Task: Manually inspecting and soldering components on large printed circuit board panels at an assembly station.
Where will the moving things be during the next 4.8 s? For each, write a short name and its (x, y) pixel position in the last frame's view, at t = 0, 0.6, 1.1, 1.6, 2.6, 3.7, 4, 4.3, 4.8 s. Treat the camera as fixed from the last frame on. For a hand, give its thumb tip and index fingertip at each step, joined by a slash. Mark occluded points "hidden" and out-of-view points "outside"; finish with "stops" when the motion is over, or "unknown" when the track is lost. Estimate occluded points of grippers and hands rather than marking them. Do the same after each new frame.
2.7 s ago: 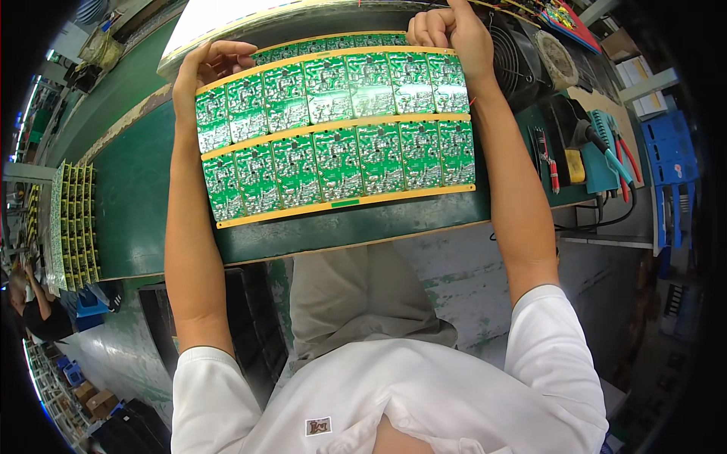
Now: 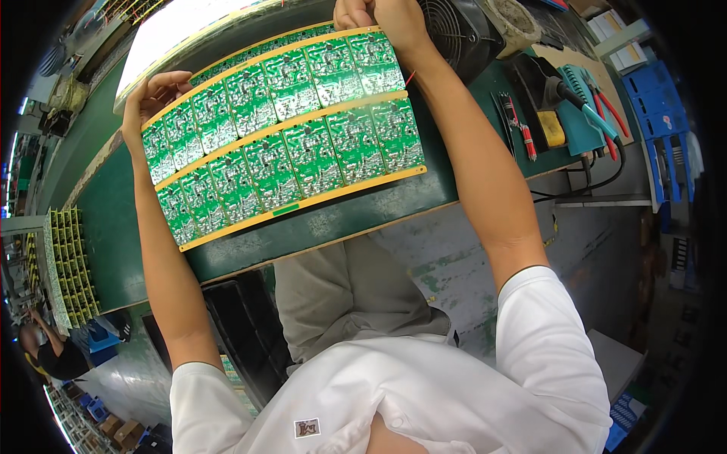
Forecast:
green circuit board panel with yellow borders: (281, 126) (279, 128) (279, 125) (280, 127) (281, 126) (36, 208) (40, 268) (48, 272) (47, 275)
right hand: outside/(367, 33) outside/(369, 35) outside/(368, 34) outside/(369, 32) outside/(360, 29) outside/(391, 20) outside/(389, 23) stops

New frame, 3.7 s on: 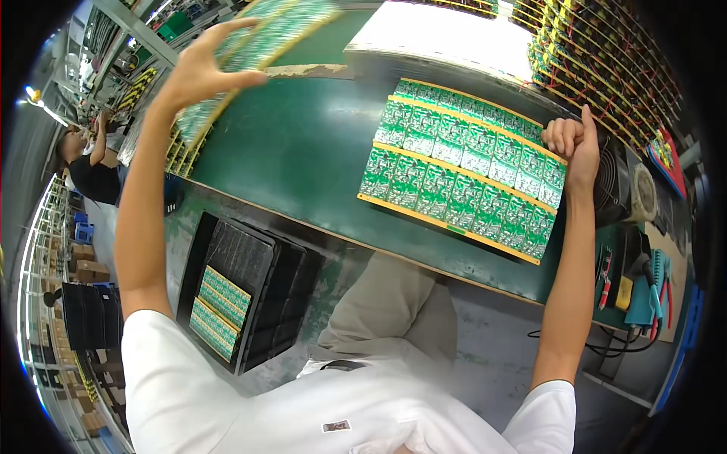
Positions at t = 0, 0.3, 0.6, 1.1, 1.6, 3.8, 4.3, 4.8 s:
green circuit board panel with yellow borders: (252, 51) (166, 97) (167, 108) (166, 108) (192, 99) stops
left hand: (261, 83)/(254, 24) (178, 96)/(166, 71) (175, 104)/(167, 85) (194, 79)/(189, 63) (423, 56)/(434, 70) (394, 48)/(429, 86) stops

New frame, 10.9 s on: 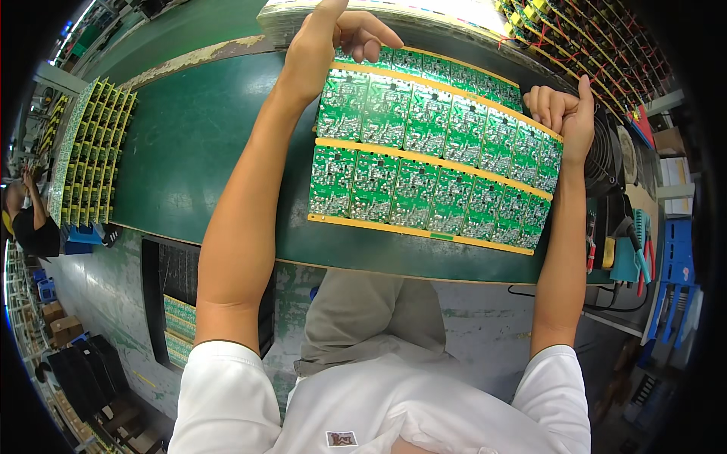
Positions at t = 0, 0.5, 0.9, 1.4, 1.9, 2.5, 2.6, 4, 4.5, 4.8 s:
left hand: outside/(399, 49) outside/(399, 48) outside/(398, 49) outside/(394, 51) (359, 8)/(393, 56) (359, 9)/(391, 56) (359, 9)/(390, 55) (357, 10)/(387, 53) stops

